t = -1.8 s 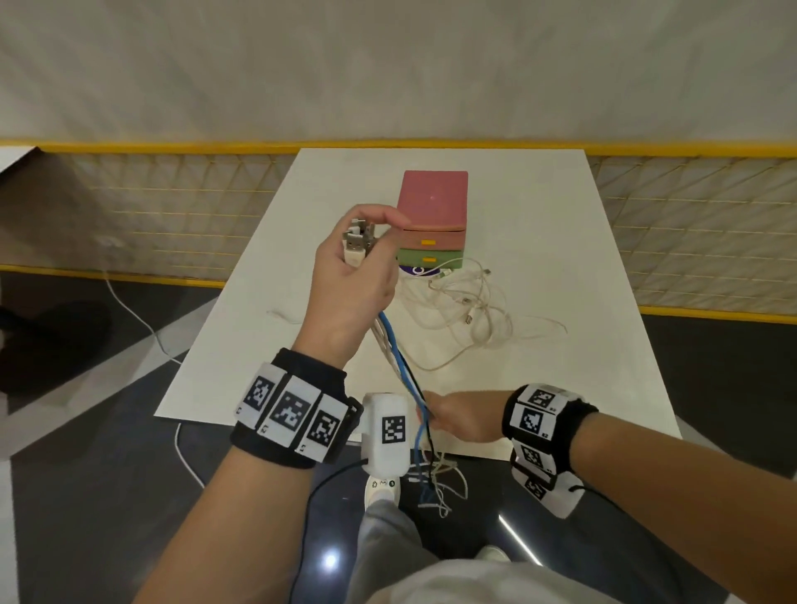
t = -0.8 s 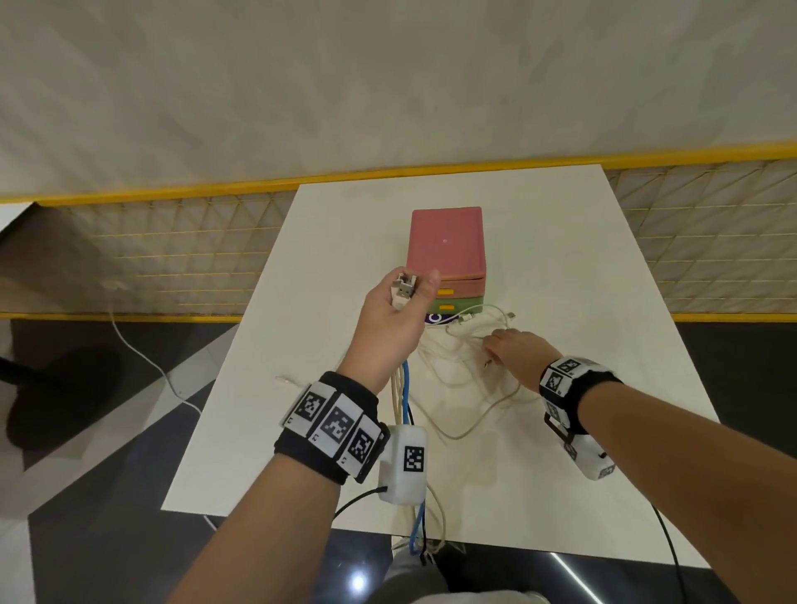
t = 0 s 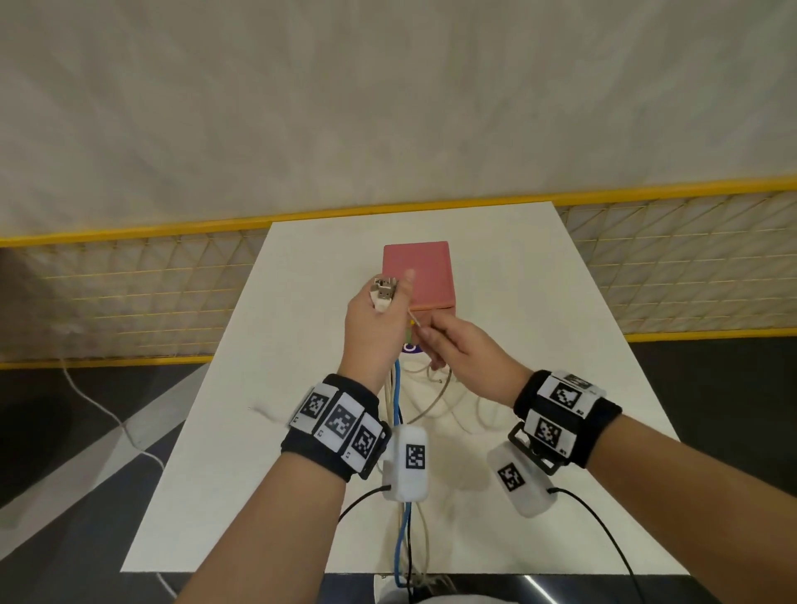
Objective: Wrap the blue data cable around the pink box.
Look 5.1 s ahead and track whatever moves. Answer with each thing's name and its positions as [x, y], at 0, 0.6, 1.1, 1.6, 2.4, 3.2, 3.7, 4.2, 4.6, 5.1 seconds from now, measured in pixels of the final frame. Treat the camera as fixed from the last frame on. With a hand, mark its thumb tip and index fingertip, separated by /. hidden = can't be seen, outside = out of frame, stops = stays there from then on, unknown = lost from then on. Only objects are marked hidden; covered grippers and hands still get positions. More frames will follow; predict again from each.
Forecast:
bundle of blue, black and white cables: [396, 396] [362, 391] [355, 480] [361, 476] [367, 483] [342, 481] [359, 485] [343, 484] [350, 485] [337, 482]
white data cable: [433, 392] [412, 307] [401, 284] [406, 281] [402, 325] [382, 270] [417, 296] [384, 281] [389, 300] [369, 286]
left hand: [409, 267]/[405, 296] [408, 266]/[406, 276] [347, 256]/[337, 231] [361, 241]/[355, 260] [401, 278]/[387, 285] [346, 261]/[336, 237] [391, 286]/[383, 298] [340, 255]/[335, 275] [381, 269]/[376, 286] [324, 252]/[325, 270]
right hand: [423, 329]/[417, 344] [426, 288]/[426, 302] [442, 294]/[444, 309] [452, 307]/[451, 322] [430, 300]/[436, 310] [469, 319]/[451, 326] [483, 320]/[446, 285] [505, 313]/[497, 312] [397, 315]/[388, 313] [436, 333]/[434, 321]

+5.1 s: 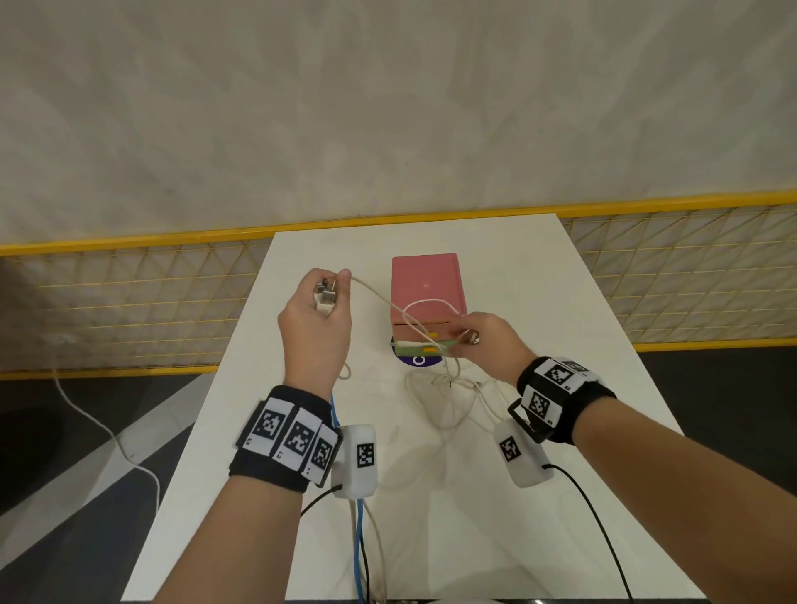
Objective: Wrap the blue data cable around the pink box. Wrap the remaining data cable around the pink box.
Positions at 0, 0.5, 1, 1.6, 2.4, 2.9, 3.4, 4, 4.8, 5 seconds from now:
bundle of blue, black and white cables: [357, 508] [365, 507] [356, 508] [371, 585] outside [417, 531] [431, 511] [371, 486] [357, 420] [368, 411]
white data cable: [389, 303] [403, 298] [409, 291] [423, 308] hidden hidden hidden hidden hidden hidden
white data cable: [451, 399] [451, 399] [451, 399] [451, 399] [451, 399] [451, 399] [451, 399] [444, 413] [384, 332] [392, 329]
left hand: [343, 268]/[342, 285] [391, 276]/[389, 292] [377, 275]/[373, 292] [403, 313]/[396, 320] [490, 427]/[481, 443] [396, 366]/[406, 408] [425, 349]/[439, 387] [381, 344]/[362, 379] [370, 297]/[375, 317] [382, 283]/[390, 307]
right hand: [450, 348]/[448, 336] [422, 343]/[412, 318] [453, 348]/[441, 313] [449, 296]/[413, 279] [438, 558]/[426, 463] [463, 582]/[462, 582] [456, 557]/[441, 550] [447, 422]/[443, 424] [388, 338]/[389, 342] [393, 343]/[388, 356]

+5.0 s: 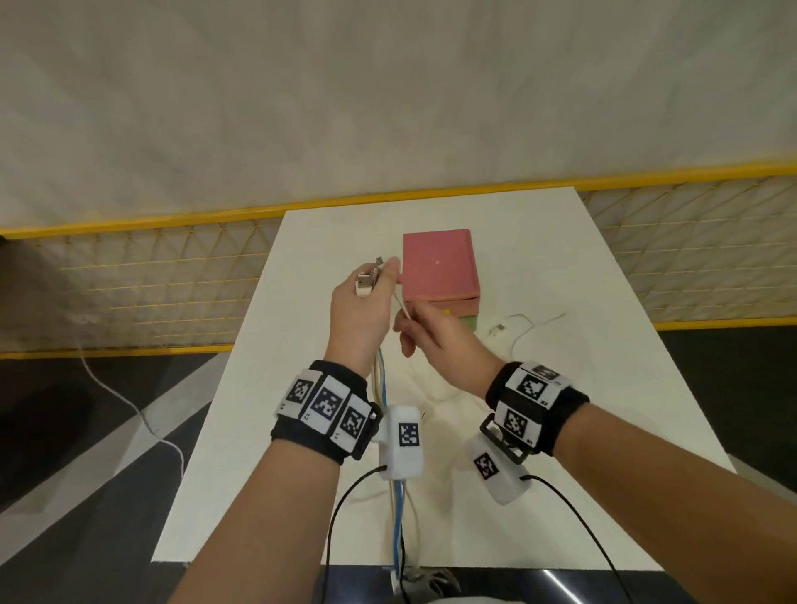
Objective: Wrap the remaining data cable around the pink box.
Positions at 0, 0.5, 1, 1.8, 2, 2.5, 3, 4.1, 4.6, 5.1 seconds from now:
bundle of blue, black and white cables: [380, 386] [348, 359] [359, 449] [369, 459] [372, 460] [377, 445] [398, 562] [289, 562] [290, 541] [347, 491]
white data cable: [403, 305] [419, 277] [401, 236] [394, 199] [406, 193] [468, 378] [449, 512] hidden hidden hidden
thin white cable: [529, 328] [529, 328] [529, 328] [529, 328] [529, 328] [529, 328] [529, 328] [529, 328] [529, 385] [553, 393]
left hand: [393, 258]/[401, 282] [370, 207]/[364, 224] [302, 197]/[304, 208] [417, 218]/[397, 176] [367, 180]/[360, 210] [438, 283]/[418, 313] [469, 418]/[473, 414] [300, 403]/[294, 434] [289, 387]/[305, 392] [355, 342]/[364, 338]
right hand: [405, 319]/[400, 331] [446, 277]/[436, 289] [459, 261]/[458, 281] [439, 213]/[434, 234] [453, 210]/[450, 228] [475, 413]/[467, 417] [475, 561]/[515, 541] [367, 526]/[367, 508] [357, 460]/[349, 445] [381, 494]/[379, 494]

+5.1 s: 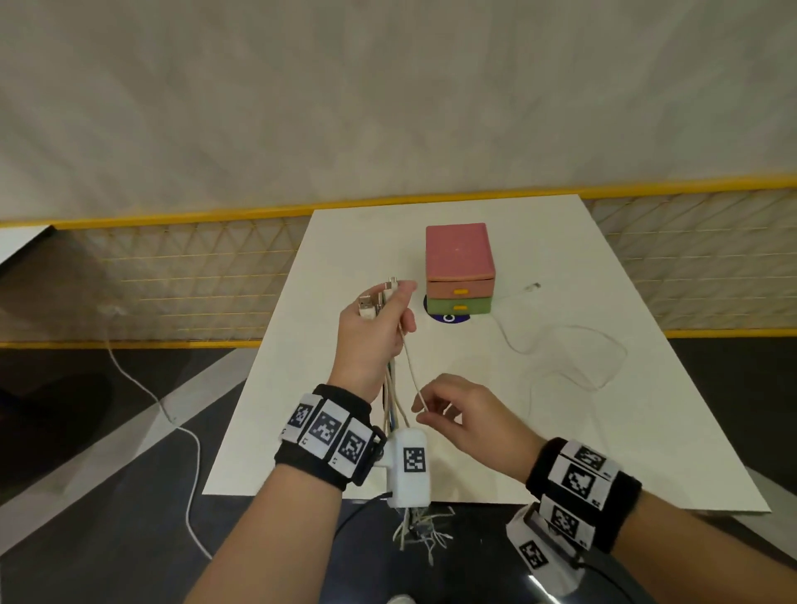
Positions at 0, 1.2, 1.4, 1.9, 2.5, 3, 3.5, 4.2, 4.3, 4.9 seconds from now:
bundle of blue, black and white cables: [392, 405] [369, 419] [383, 429] [391, 432] [339, 411] [331, 432] [389, 420] [422, 391] [431, 400] [472, 433]
thin white cable: [560, 355] [499, 339] [491, 346] [482, 329] [462, 320] [422, 316] hidden hidden hidden hidden
left hand: [403, 284]/[408, 285] [427, 311]/[413, 317] [471, 339]/[469, 300] [482, 337]/[481, 325] [356, 263]/[349, 290] [384, 302]/[371, 322] [446, 293]/[440, 303] [427, 243]/[426, 267] [452, 252]/[452, 267] [463, 280]/[471, 296]
right hand: [419, 412]/[417, 412] [513, 356]/[501, 374] [504, 358]/[499, 388] [491, 355]/[482, 380] [482, 439]/[487, 464] [434, 474]/[453, 491] [380, 386]/[370, 350] [416, 433]/[417, 416] [414, 393]/[409, 362] [428, 351]/[452, 366]

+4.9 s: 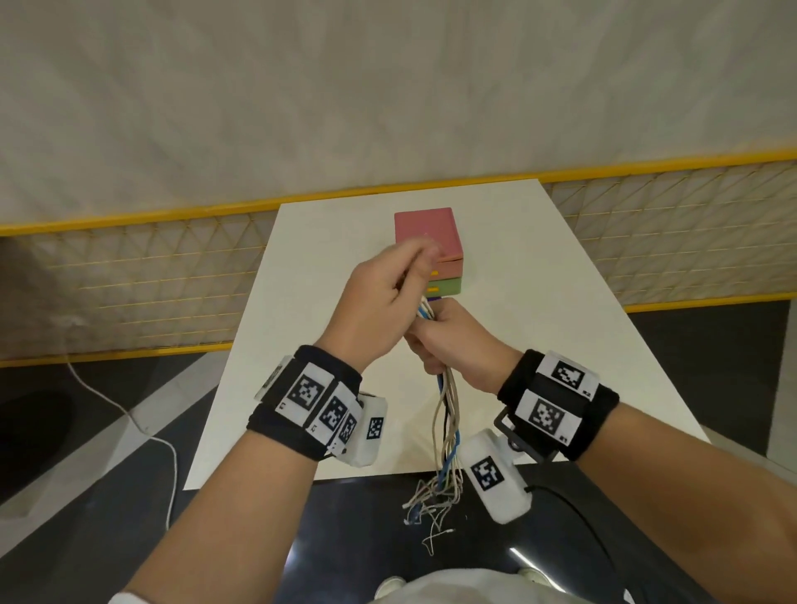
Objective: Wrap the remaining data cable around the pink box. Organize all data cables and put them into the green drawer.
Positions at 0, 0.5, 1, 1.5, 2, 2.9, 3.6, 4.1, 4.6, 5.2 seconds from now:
bundle of blue, black and white cables: [446, 392] [434, 381] [517, 378] [470, 287] [436, 310] [362, 317] [424, 306] [423, 289] [423, 305] [395, 288]
left hand: [429, 248]/[438, 265] [394, 235]/[390, 280] [470, 347]/[465, 318] [411, 242]/[423, 264] [435, 251]/[428, 287] [324, 194]/[338, 221] [421, 307]/[419, 322] [454, 271]/[435, 293] [412, 262]/[416, 283] [405, 219]/[404, 231]
right hand: [401, 321]/[424, 332] [393, 328]/[412, 345] [434, 322]/[446, 345] [462, 295]/[468, 321] [426, 297]/[426, 322] [415, 363]/[431, 376] [441, 321]/[438, 325] [445, 279]/[437, 290] [437, 359]/[433, 332] [427, 401]/[426, 386]

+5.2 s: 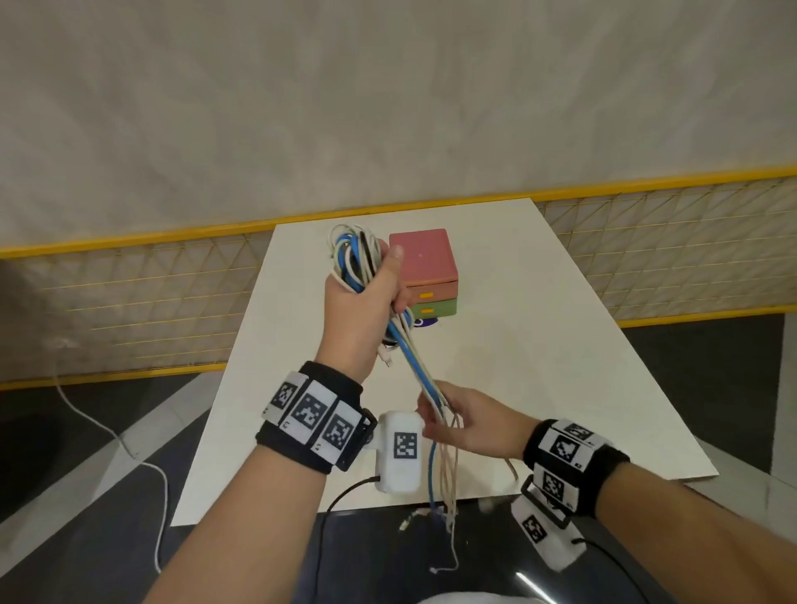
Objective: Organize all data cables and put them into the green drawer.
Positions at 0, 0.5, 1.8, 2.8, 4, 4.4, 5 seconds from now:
bundle of blue, black and white cables: [389, 318] [347, 311] [380, 403] [406, 389] [349, 309] [385, 385] [397, 388]
left hand: [398, 249]/[396, 262] [352, 230]/[351, 245] [424, 403]/[399, 392] [447, 340]/[436, 373] [371, 254]/[370, 283] [422, 369]/[391, 385] [420, 372]/[421, 387]
right hand: [423, 432]/[422, 416] [469, 489]/[438, 460] [403, 398]/[424, 409] [421, 366]/[421, 388] [392, 407]/[383, 384] [432, 383]/[426, 374] [428, 370]/[413, 333]

